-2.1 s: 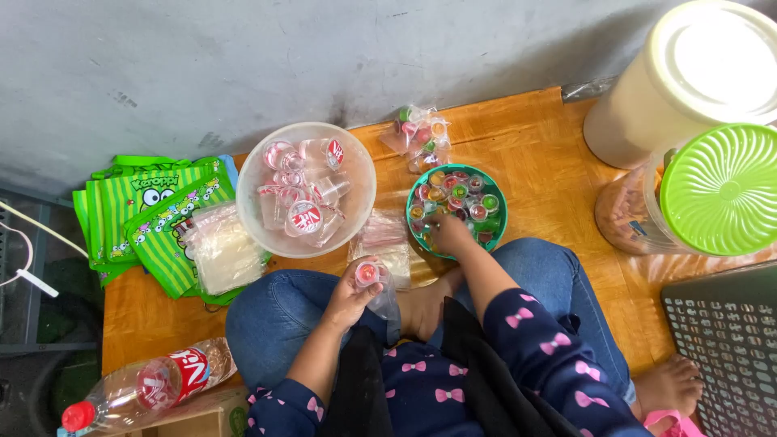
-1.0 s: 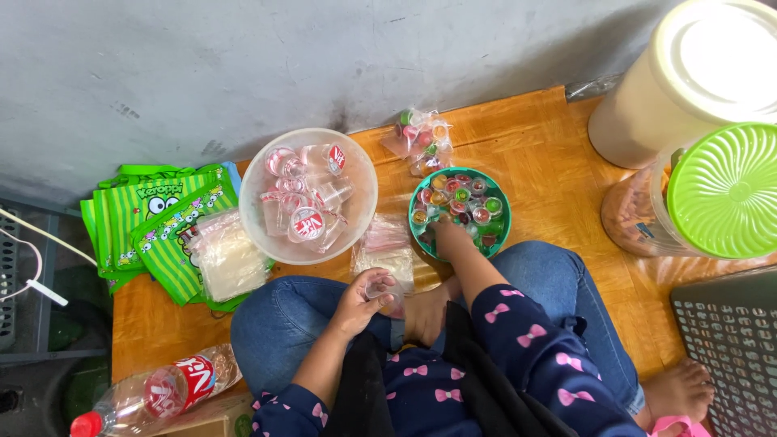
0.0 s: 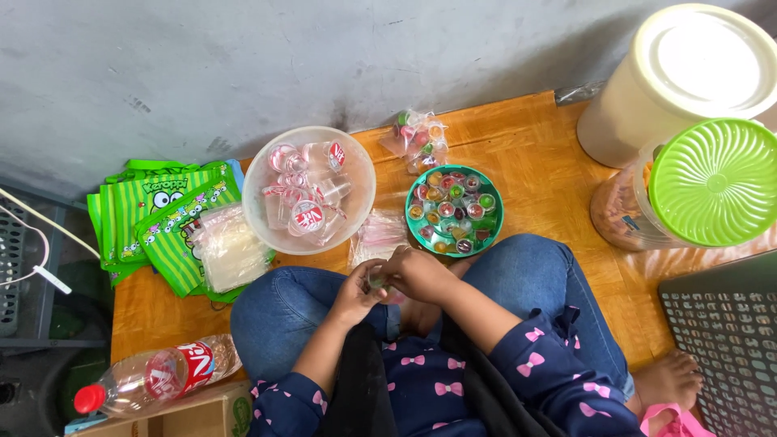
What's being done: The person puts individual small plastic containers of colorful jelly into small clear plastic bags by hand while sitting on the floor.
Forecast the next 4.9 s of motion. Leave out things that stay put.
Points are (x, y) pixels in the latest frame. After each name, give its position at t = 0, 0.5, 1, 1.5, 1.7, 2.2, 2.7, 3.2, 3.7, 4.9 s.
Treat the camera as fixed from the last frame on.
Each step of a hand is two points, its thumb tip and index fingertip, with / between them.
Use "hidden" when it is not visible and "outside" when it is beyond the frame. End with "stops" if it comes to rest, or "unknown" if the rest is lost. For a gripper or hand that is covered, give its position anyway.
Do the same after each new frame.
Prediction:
small clear zip bag: (381, 290) (386, 298) (388, 284) (383, 282) (383, 281) (401, 279) (440, 120) stops
green jelly cup: (376, 280) (394, 293) (394, 281) (399, 279) (400, 279) (405, 277) (448, 122) stops
left hand: (390, 293)/(385, 263) (392, 288)/(387, 280) (380, 274)/(377, 269) (380, 276)/(380, 274) (378, 275)/(378, 273) (373, 275)/(372, 266) (299, 322)/(231, 308) (305, 309)/(232, 299) (301, 307)/(229, 300) (376, 272)/(369, 274)
right hand: (388, 285)/(387, 281) (397, 288)/(400, 285) (404, 272)/(408, 266) (386, 277)/(387, 275) (384, 277)/(387, 274) (395, 272)/(415, 266) (377, 242)/(380, 207) (360, 318)/(338, 272) (390, 264)/(380, 236) (395, 249)/(398, 246)

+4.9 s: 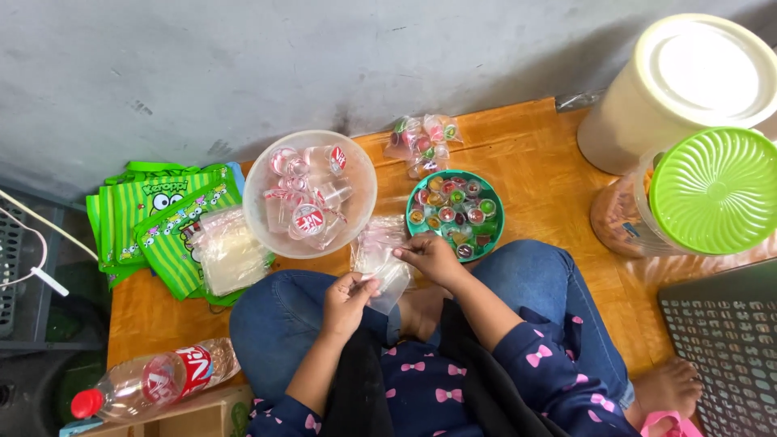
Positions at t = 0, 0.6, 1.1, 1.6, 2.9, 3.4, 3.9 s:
small clear zip bag: (386, 277) (381, 282) (379, 276) (383, 277) (366, 272) stops
left hand: (379, 280)/(372, 283) (367, 291)/(360, 282) (363, 277)/(358, 296) (404, 299)/(370, 244) (389, 281)/(364, 251) (390, 276)/(371, 255) (396, 282)/(372, 253)
right hand: (398, 257)/(400, 254) (398, 261)/(397, 258) (403, 252)/(403, 255) (392, 266)/(390, 270) (403, 241)/(399, 218) (413, 237)/(415, 236) (376, 258)/(366, 246)

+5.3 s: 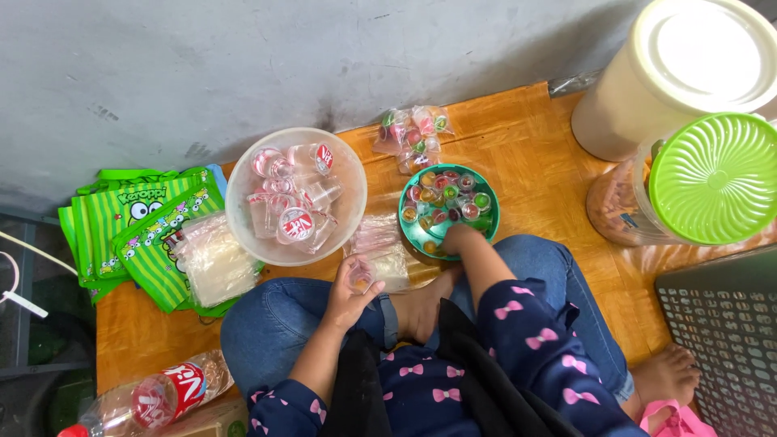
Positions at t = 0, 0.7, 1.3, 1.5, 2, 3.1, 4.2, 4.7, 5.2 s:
small clear zip bag: (361, 278) (362, 285) (372, 306) (370, 289) (371, 291) (382, 296) (386, 298) (383, 287) (379, 289)
purple jelly cup: hidden (361, 285) (373, 300) (368, 291) (372, 291) (386, 291) (391, 295) (389, 290) (378, 291)
left hand: (387, 283)/(366, 258) (386, 287)/(366, 262) (377, 285)/(374, 277) (371, 280)/(366, 274) (364, 275)/(370, 274) (375, 281)/(376, 281) (377, 286)/(378, 286) (367, 278)/(369, 278) (373, 283)/(374, 280)
right hand: (445, 246)/(451, 243) (365, 274)/(358, 268) (380, 289)/(382, 288) (386, 277)/(385, 265) (391, 278)/(392, 273) (381, 285)/(381, 281) (383, 287)/(384, 282) (403, 278)/(407, 273) (381, 287)/(383, 281)

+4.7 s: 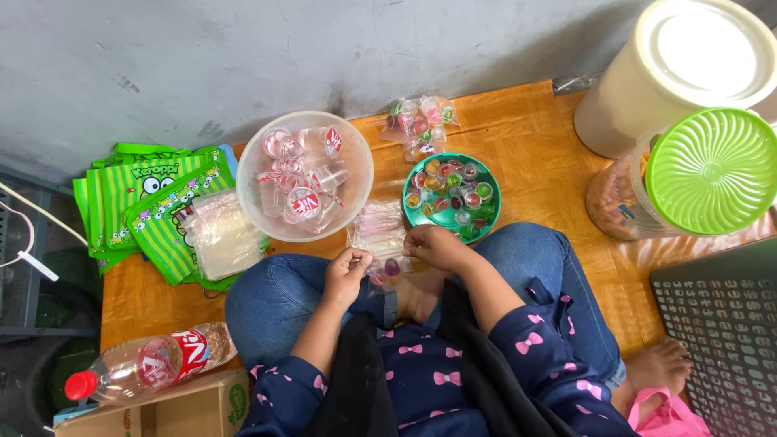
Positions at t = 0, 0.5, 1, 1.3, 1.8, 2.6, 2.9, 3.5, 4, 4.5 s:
small clear zip bag: (386, 266) (383, 267) (388, 262) (400, 249) (409, 103) stops
small clear zip bag: hidden hidden hidden hidden hidden (379, 238) (377, 236) (387, 219) (421, 200) (369, 238)
purple jelly cup: (392, 267) (383, 266) (393, 262) (403, 247) hidden hidden hidden hidden hidden hidden
left hand: (372, 255)/(374, 255) (377, 258)/(378, 257) (374, 257)/(375, 258) (367, 255)/(370, 249) (298, 285)/(240, 279) (297, 283)/(243, 275) (293, 279)/(243, 272) (379, 258)/(359, 229) (379, 242)/(355, 222) (359, 249)/(354, 238)
right hand: (407, 256)/(411, 251) (386, 262)/(388, 256) (405, 254)/(410, 250) (411, 234)/(421, 234) (385, 239)/(381, 216) (391, 231)/(396, 230) (392, 224)/(389, 225) (409, 209)/(412, 222) (416, 219)/(416, 215) (389, 234)/(391, 230)

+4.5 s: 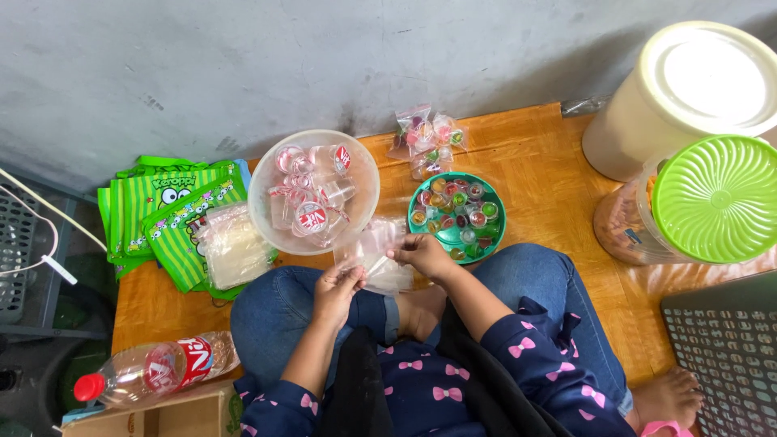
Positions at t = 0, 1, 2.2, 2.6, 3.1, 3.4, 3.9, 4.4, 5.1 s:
small clear zip bag: (370, 259) (360, 276) (377, 310) (364, 271) (361, 265) stops
left hand: (360, 269)/(355, 258) (347, 270)/(346, 273) (388, 308)/(390, 298) (382, 273)/(370, 245) (383, 272)/(363, 247) (388, 279)/(366, 250) (385, 271)/(365, 248) (389, 279)/(370, 246) (383, 275)/(367, 245)
right hand: (390, 255)/(391, 252) (373, 268)/(376, 273) (397, 318)/(390, 310) (465, 200)/(465, 192) (442, 251)/(439, 252) (418, 238)/(414, 222) (426, 243)/(421, 241) (403, 235)/(399, 220) (430, 246)/(434, 245)

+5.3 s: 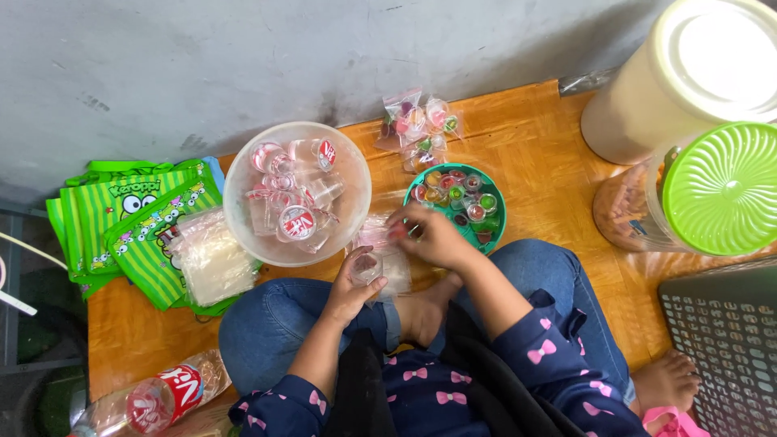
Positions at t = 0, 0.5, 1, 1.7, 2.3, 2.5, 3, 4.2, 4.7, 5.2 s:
small clear zip bag: (365, 268) (366, 268) (367, 269) (382, 294) (380, 293) (382, 294) (385, 294) (386, 286) (392, 288) (396, 284)
purple jelly cup: hidden hidden (368, 261) (375, 286) (375, 291) (379, 294) (384, 294) (381, 291) hidden hidden
red jelly cup: (398, 229) (366, 266) (366, 278) (390, 302) (383, 301) (389, 304) hidden (391, 299) hidden hidden
left hand: (387, 283)/(369, 249) (387, 282)/(372, 248) (387, 288)/(374, 250) (394, 288)/(392, 281) (373, 277)/(373, 272) (379, 279)/(379, 275) (383, 281)/(383, 280) (376, 275)/(374, 269) (386, 283)/(389, 281) (381, 284)/(383, 280)
right hand: (398, 240)/(389, 223) (441, 240)/(439, 230) (381, 255)/(371, 248) (401, 284)/(399, 254) (395, 287)/(396, 271) (389, 284)/(390, 278) (390, 286)/(390, 282) (402, 277)/(406, 274) (398, 284)/(398, 280) (405, 279)/(408, 277)

